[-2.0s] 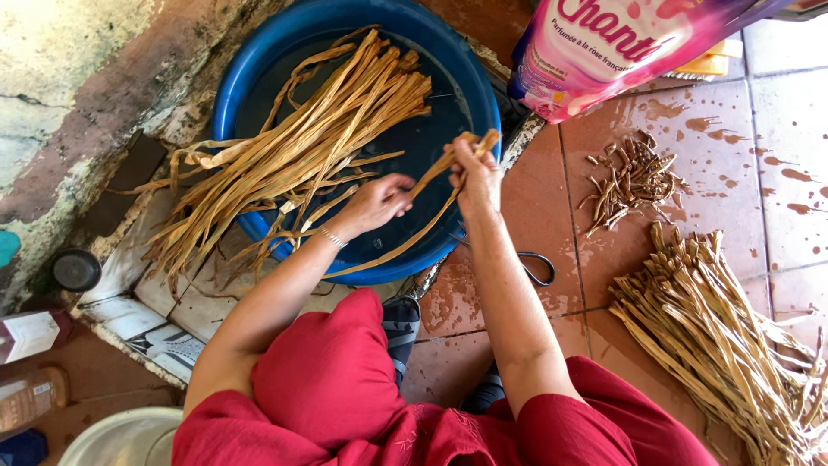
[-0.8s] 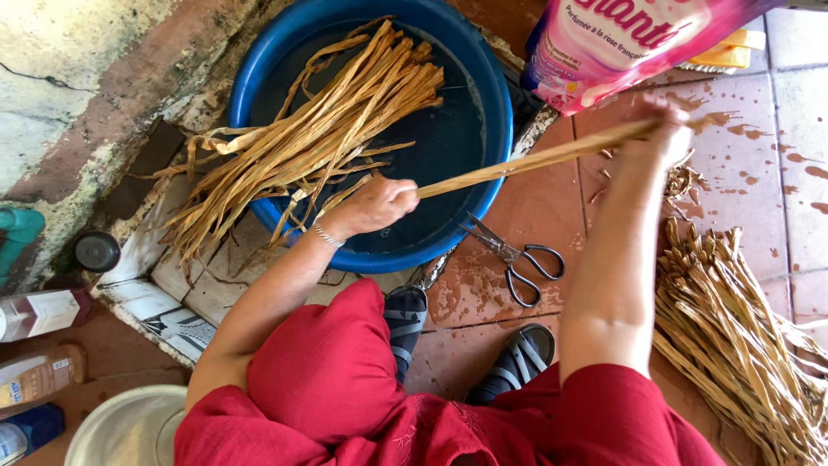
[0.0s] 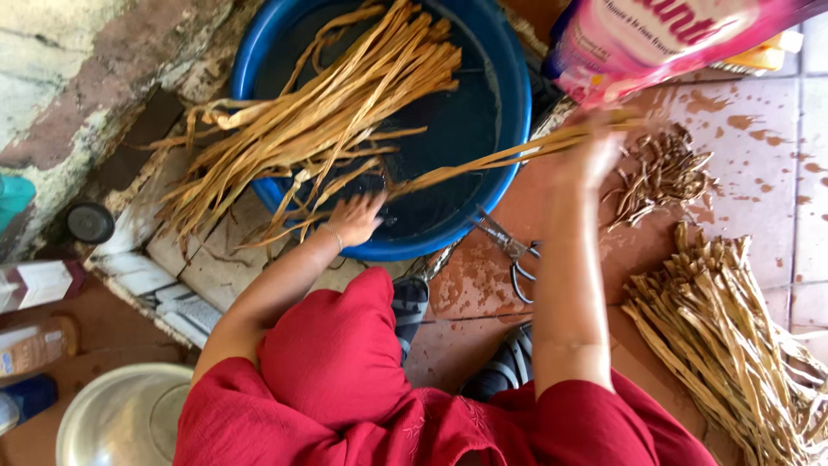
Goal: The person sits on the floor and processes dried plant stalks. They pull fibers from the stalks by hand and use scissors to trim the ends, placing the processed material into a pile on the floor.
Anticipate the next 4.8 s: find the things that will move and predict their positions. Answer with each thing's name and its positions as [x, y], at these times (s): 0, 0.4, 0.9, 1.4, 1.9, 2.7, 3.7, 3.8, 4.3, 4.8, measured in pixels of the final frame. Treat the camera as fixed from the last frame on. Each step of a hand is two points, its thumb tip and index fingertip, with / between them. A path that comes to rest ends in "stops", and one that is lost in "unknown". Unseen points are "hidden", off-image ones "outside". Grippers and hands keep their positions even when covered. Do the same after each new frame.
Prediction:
small bunch of dried plant stalks: [517, 154] [460, 167] [461, 172] [467, 156] [495, 155] [543, 163] [457, 179] [455, 169] [463, 157] [503, 141]
left hand: [379, 221]/[381, 191] [378, 124]/[367, 114] [403, 131]/[405, 129] [453, 148]/[452, 153] [474, 165]/[466, 171] [373, 195]/[369, 203] [383, 129]/[378, 126] [389, 144]/[386, 142] [464, 129]/[456, 136] [481, 160]/[468, 158]
right hand: [600, 112]/[600, 114] [493, 128]/[488, 125] [494, 116]/[490, 113] [481, 110]/[469, 110] [535, 116]/[523, 120] [693, 132]/[690, 129] [482, 122]/[474, 121] [497, 110]/[486, 105] [482, 116]/[474, 103] [569, 91]/[558, 93]

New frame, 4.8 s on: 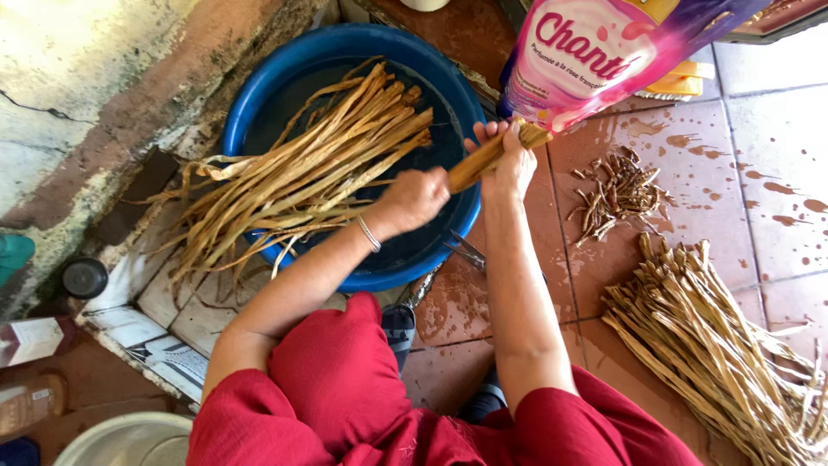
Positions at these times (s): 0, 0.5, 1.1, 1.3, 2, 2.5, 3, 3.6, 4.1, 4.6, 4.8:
small bunch of dried plant stalks: [466, 171] [507, 157] [543, 166] [505, 181] [439, 221] [441, 199] [436, 192] [449, 169] [496, 165] [531, 167] [534, 165]
left hand: [449, 188]/[438, 189] [434, 198]/[428, 201] [369, 216]/[367, 227] [328, 231]/[333, 232] [378, 179]/[385, 178] [405, 201]/[398, 186] [443, 162]/[445, 164] [445, 169]/[438, 173] [435, 206]/[433, 212] [388, 221]/[385, 231] [361, 215]/[358, 225]
right hand: [517, 125]/[507, 127] [622, 102]/[610, 99] [728, 127]/[718, 121] [634, 122]/[615, 129] [475, 160]/[464, 162] [469, 134]/[463, 133] [455, 147]/[442, 149] [482, 127]/[474, 133] [594, 104]/[588, 105] [692, 129]/[685, 127] [714, 137]/[710, 132]

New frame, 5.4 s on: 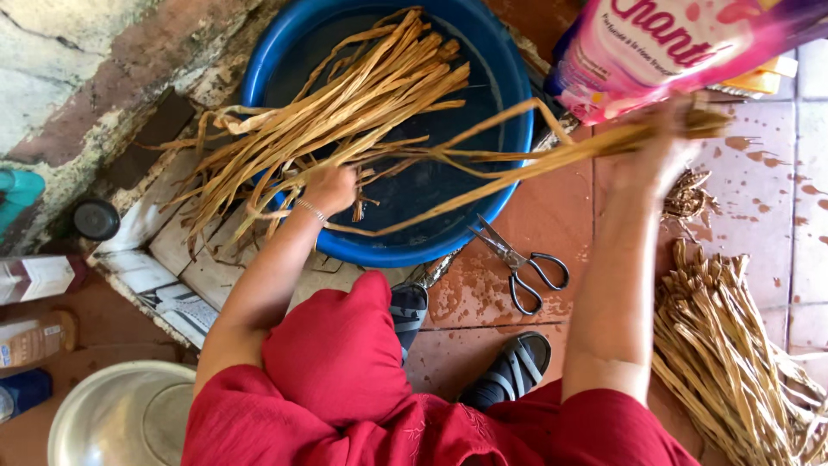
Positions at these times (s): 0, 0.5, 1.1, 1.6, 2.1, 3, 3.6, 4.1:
small bunch of dried plant stalks: [543, 158] [453, 197] [479, 165] [460, 164] [462, 166] [504, 150] [571, 148] [527, 161]
left hand: [349, 182]/[346, 185] [381, 141]/[378, 139] [412, 183]/[410, 165] [463, 131]/[461, 128] [472, 134]/[468, 139] [467, 189]/[454, 191] [392, 190]/[383, 198] [377, 185]/[379, 149]
right hand: [674, 101]/[666, 111] [493, 140]/[498, 138] [522, 106]/[522, 106] [479, 116]/[477, 97] [487, 112]/[478, 100] [625, 103]/[613, 106] [770, 145]/[756, 141] [681, 97]/[652, 113]

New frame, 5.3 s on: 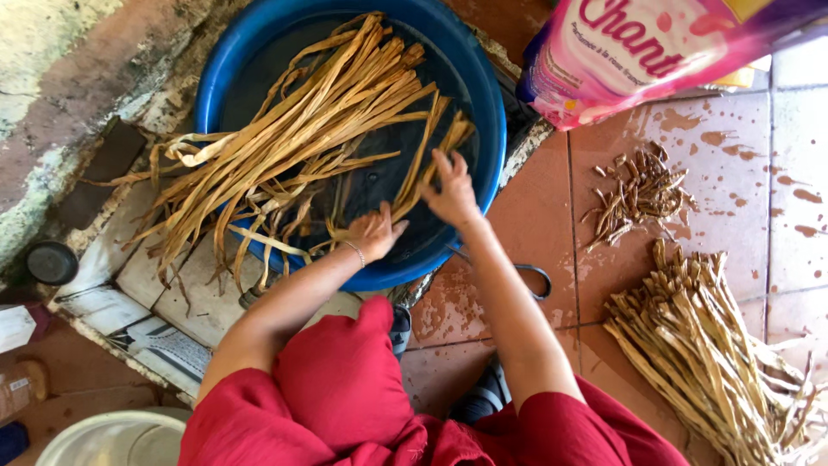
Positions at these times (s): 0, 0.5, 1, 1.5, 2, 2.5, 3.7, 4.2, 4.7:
small bunch of dried plant stalks: [414, 188] [401, 171] [410, 188] [441, 180] [481, 192] [517, 197] [490, 194] [493, 217] [525, 146]
left hand: [401, 226]/[384, 211] [381, 213]/[375, 204] [391, 209]/[383, 217] [431, 217]/[423, 200] [490, 220]/[480, 192] [493, 213]/[483, 195] [506, 217]/[499, 202] [534, 197]/[516, 206] [567, 118]/[555, 123]
right hand: [421, 188]/[435, 152] [412, 195]/[408, 164] [436, 149]/[439, 155] [454, 135]/[442, 129] [547, 127]/[523, 140] [595, 143]/[622, 136] [696, 167]/[665, 131] [592, 153]/[601, 145] [535, 193]/[581, 119]

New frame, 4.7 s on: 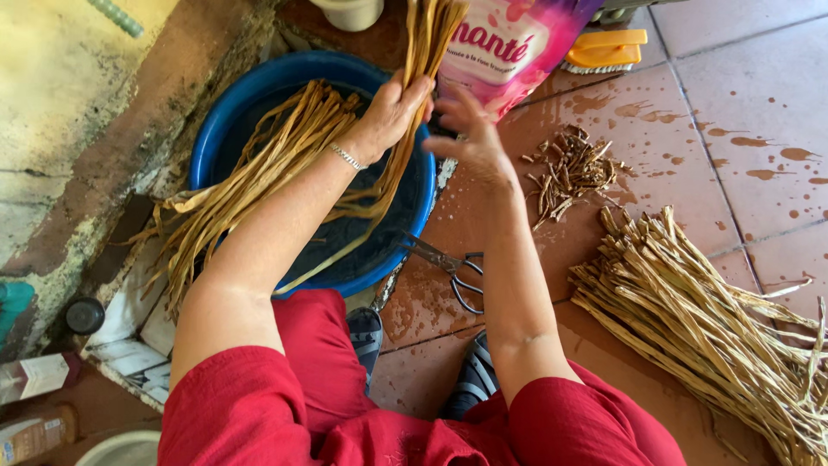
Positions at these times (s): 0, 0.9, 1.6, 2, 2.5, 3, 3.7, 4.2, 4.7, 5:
small bunch of dried plant stalks: [411, 110] [422, 97] [365, 86] [421, 163] [424, 163] [407, 163] [417, 155] [422, 158] [416, 149] [413, 151]
black-handled metal scissors: [450, 264] [450, 264] [450, 264] [450, 264] [450, 264] [450, 264] [448, 259] [454, 264] [453, 266] [495, 259]
left hand: [428, 77]/[433, 88] [438, 106]/[443, 102] [332, 56]/[352, 70] [430, 180]/[421, 147] [444, 178]/[445, 168] [433, 155]/[432, 164] [433, 148]/[435, 157] [429, 153]/[435, 158] [433, 138]/[443, 136] [433, 140]/[443, 139]
right hand: [427, 143]/[455, 80] [421, 112]/[456, 52] [471, 124]/[475, 99] [469, 157]/[468, 152] [479, 164]/[496, 150] [487, 242]/[511, 233] [457, 299]/[461, 269] [463, 283]/[467, 256] [451, 292]/[463, 261] [479, 285]/[501, 248]

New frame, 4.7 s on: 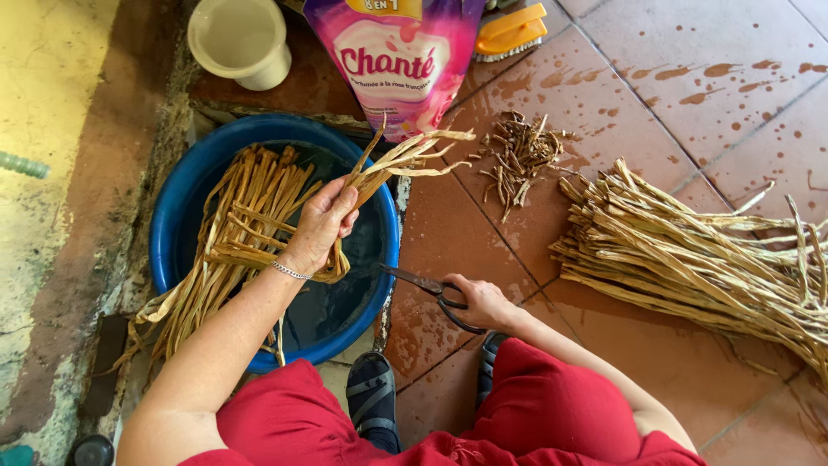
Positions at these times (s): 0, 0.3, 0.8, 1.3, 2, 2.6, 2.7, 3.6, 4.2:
small bunch of dried plant stalks: [343, 205] [342, 207] [352, 227] [381, 222] [353, 203] [368, 228] [368, 228] [356, 227] [359, 230]
black-handled metal scissors: [437, 289] [463, 271] [450, 231] [474, 247] [486, 248] [493, 236] [493, 235] [490, 245] [497, 240]
left hand: [353, 189]/[364, 181] [354, 191]/[367, 184] [374, 211]/[381, 196] [415, 212]/[417, 203] [360, 198]/[372, 192] [380, 225]/[391, 221] [382, 225]/[392, 224] [364, 213]/[377, 218] [372, 217]/[382, 222]
right hand: [446, 314]/[446, 279] [458, 303]/[468, 257] [443, 266]/[459, 218] [465, 266]/[475, 239] [486, 263]/[475, 245] [493, 245]/[477, 225] [494, 245]/[479, 225] [482, 267]/[488, 232] [487, 256]/[485, 243]

